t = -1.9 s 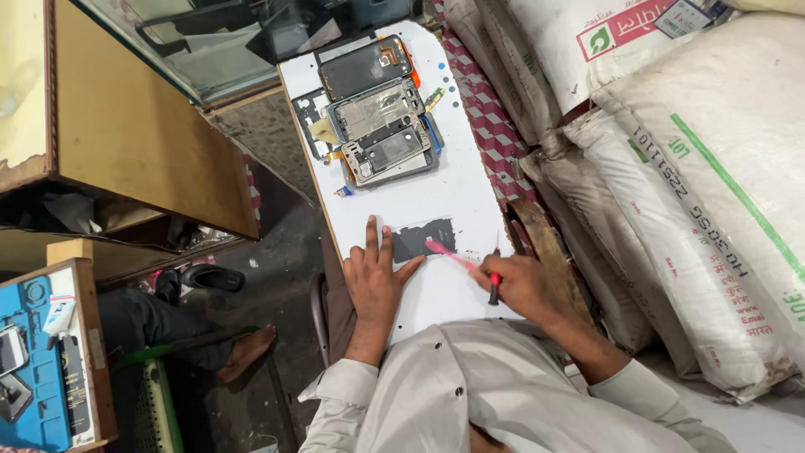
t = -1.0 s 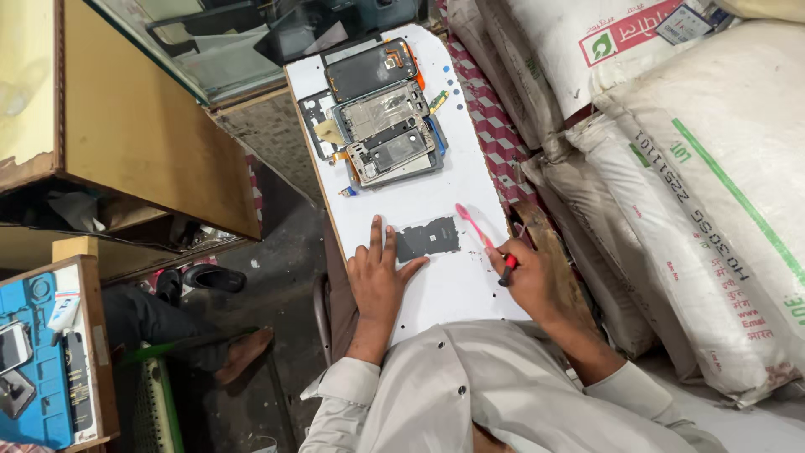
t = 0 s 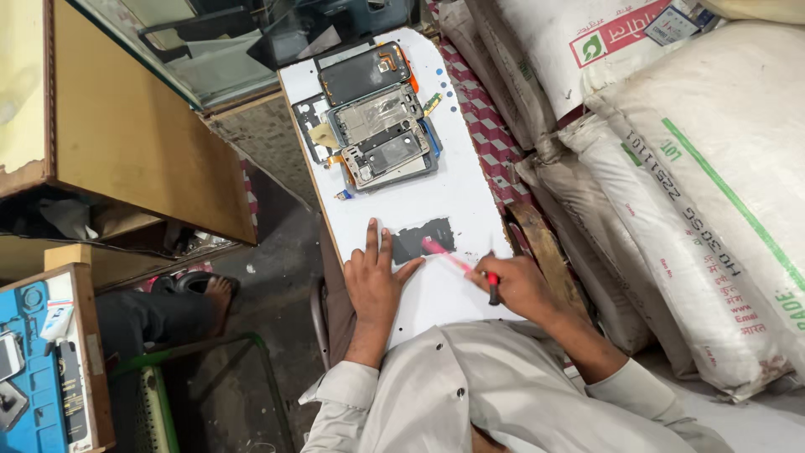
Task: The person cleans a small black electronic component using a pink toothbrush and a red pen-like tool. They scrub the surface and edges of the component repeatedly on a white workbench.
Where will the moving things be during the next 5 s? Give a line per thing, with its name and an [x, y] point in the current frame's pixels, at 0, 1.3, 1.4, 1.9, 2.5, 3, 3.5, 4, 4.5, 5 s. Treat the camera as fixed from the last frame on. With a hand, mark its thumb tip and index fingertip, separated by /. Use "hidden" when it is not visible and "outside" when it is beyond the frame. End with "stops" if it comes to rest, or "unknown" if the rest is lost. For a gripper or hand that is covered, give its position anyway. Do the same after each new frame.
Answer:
pink toothbrush: [459, 263] [433, 200] [429, 196] [420, 194] [422, 194] stops
red and black pen-like tool: [492, 281] [463, 216] [459, 213] [456, 205] [469, 208] [469, 232] [465, 234] [473, 231] [535, 206] [478, 241]
right hand: [471, 281]/[484, 278] [449, 206]/[446, 202] [447, 200]/[441, 198] [445, 191]/[445, 191] [450, 193]/[452, 186] [448, 228]/[452, 215] [453, 226]/[454, 222] [456, 226]/[458, 219] [528, 188]/[537, 174] [457, 233]/[453, 234]

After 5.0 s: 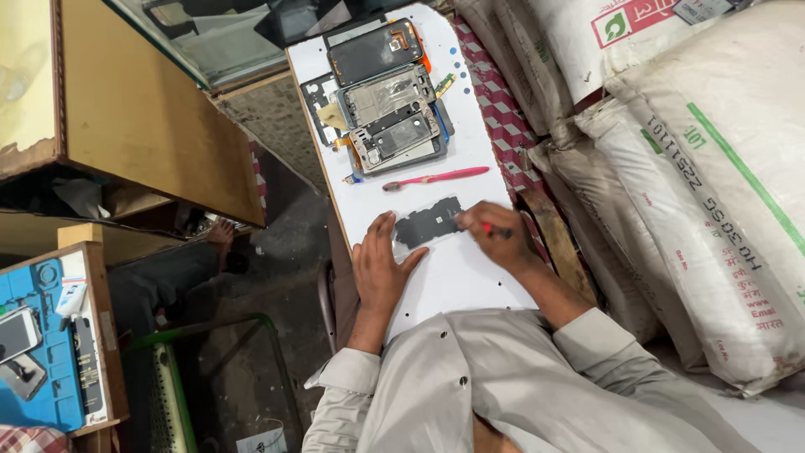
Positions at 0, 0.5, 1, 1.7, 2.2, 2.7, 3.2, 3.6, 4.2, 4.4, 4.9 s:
red and black pen-like tool: [488, 228] [475, 259] [492, 257] [496, 258] [500, 250] [500, 251] [500, 251] [496, 257] [491, 252] [488, 255] [482, 260]
flat black phone component: [428, 223] [430, 222] [434, 221] [434, 220] [432, 221] [432, 221] [435, 221] [436, 221] [439, 213] stops
left hand: [426, 250]/[390, 216] [425, 251]/[396, 221] [426, 249]/[399, 223] [427, 248]/[398, 224] [427, 249]/[395, 222] [428, 250]/[394, 221] [429, 250]/[397, 221] [429, 250]/[399, 218] [453, 240]/[453, 210] [450, 236]/[454, 209] [447, 235]/[428, 204]
right hand: [466, 219]/[462, 220] [456, 248]/[452, 241] [473, 248]/[469, 240] [476, 246]/[474, 238] [481, 240]/[477, 232] [480, 241]/[478, 235] [480, 239]/[479, 233] [477, 241]/[477, 238] [470, 241]/[471, 233] [468, 248]/[466, 238] [463, 252]/[461, 238]

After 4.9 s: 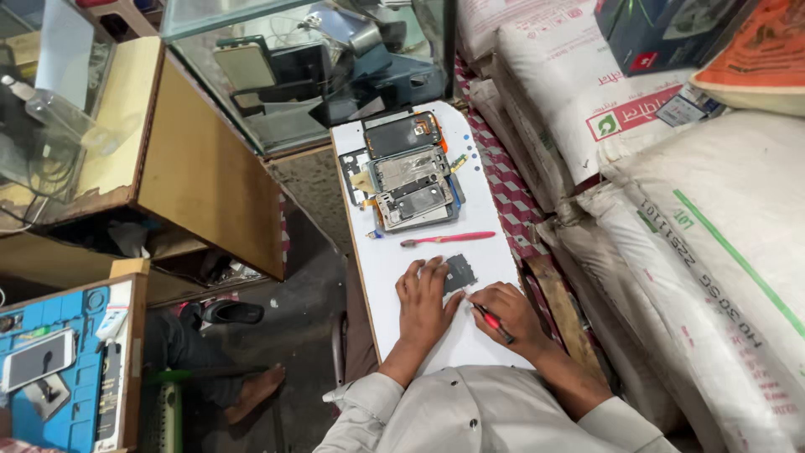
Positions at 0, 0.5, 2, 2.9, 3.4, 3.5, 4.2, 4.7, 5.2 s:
red and black pen-like tool: [492, 321] [495, 309] [495, 307] [507, 310] [509, 308] [504, 317] [504, 310] [508, 305] [504, 302]
right hand: [474, 313]/[473, 298] [476, 304]/[474, 293] [475, 303]/[472, 294] [486, 303]/[487, 297] [489, 300]/[490, 294] [488, 306]/[488, 300] [485, 302]/[485, 294] [488, 303]/[488, 297] [483, 298]/[483, 292]

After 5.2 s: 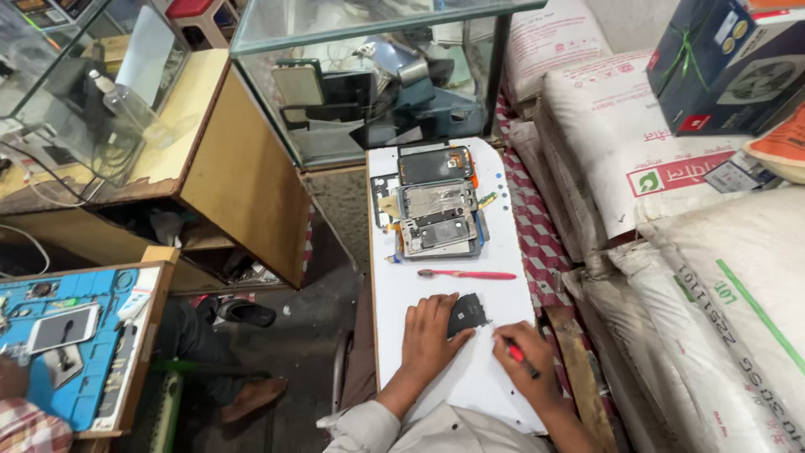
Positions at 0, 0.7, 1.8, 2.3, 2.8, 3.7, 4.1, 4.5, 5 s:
right hand: [494, 345]/[494, 338] [493, 349]/[493, 342] [489, 344]/[489, 333] [485, 344]/[486, 335] [494, 332]/[491, 316] [484, 340]/[482, 327] [495, 328]/[491, 313] [486, 341]/[479, 325] [483, 339]/[479, 326]

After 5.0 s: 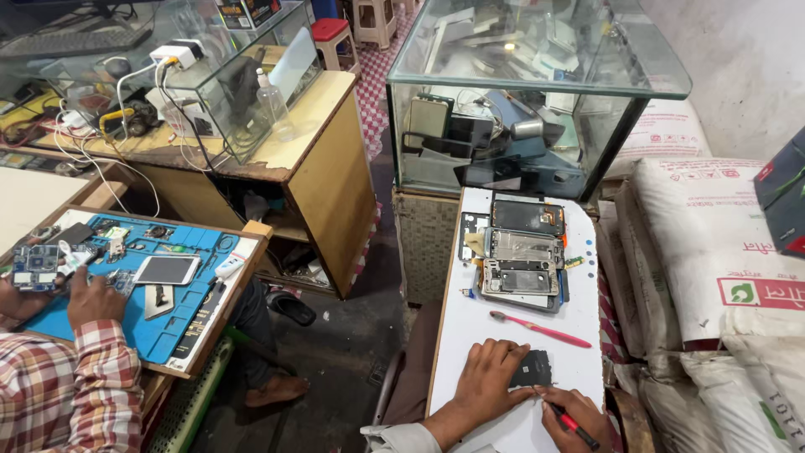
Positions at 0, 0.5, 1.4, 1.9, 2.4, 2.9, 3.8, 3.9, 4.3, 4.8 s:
red and black pen-like tool: [570, 423] [577, 423] [576, 425] [575, 430] [573, 430] [572, 424] [585, 417] [582, 423] [578, 421] [576, 417]
right hand: [543, 408]/[542, 393] [550, 405]/[552, 392] [552, 404]/[556, 394] [549, 409]/[551, 401] [547, 409]/[550, 401] [548, 404]/[550, 393] [561, 394]/[563, 385] [557, 398]/[557, 387] stops

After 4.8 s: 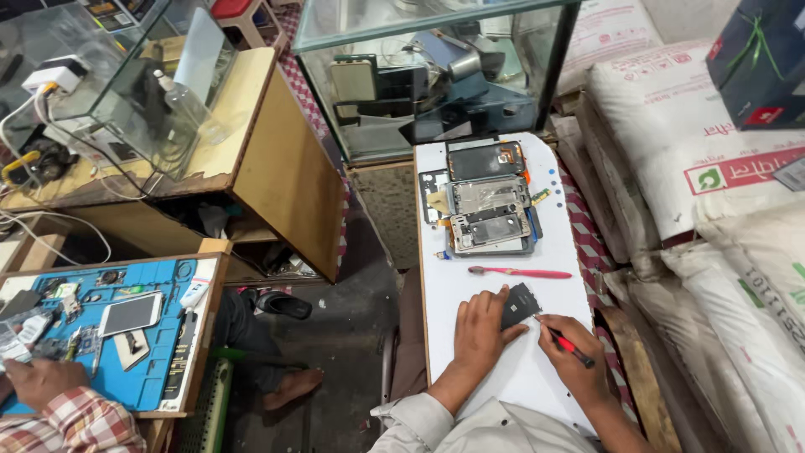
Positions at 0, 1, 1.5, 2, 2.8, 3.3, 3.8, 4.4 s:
red and black pen-like tool: [567, 345] [576, 376] [576, 368] stops
flat black phone component: [516, 307] [521, 334] stops
left hand: [526, 332]/[506, 287] [530, 355]/[514, 312] stops
right hand: [542, 329]/[544, 319] [550, 355]/[552, 347] [552, 347]/[555, 342] [550, 348]/[553, 342] [552, 349]/[554, 344] [557, 349]/[559, 343] [563, 345]/[565, 340] [557, 343]/[561, 335]

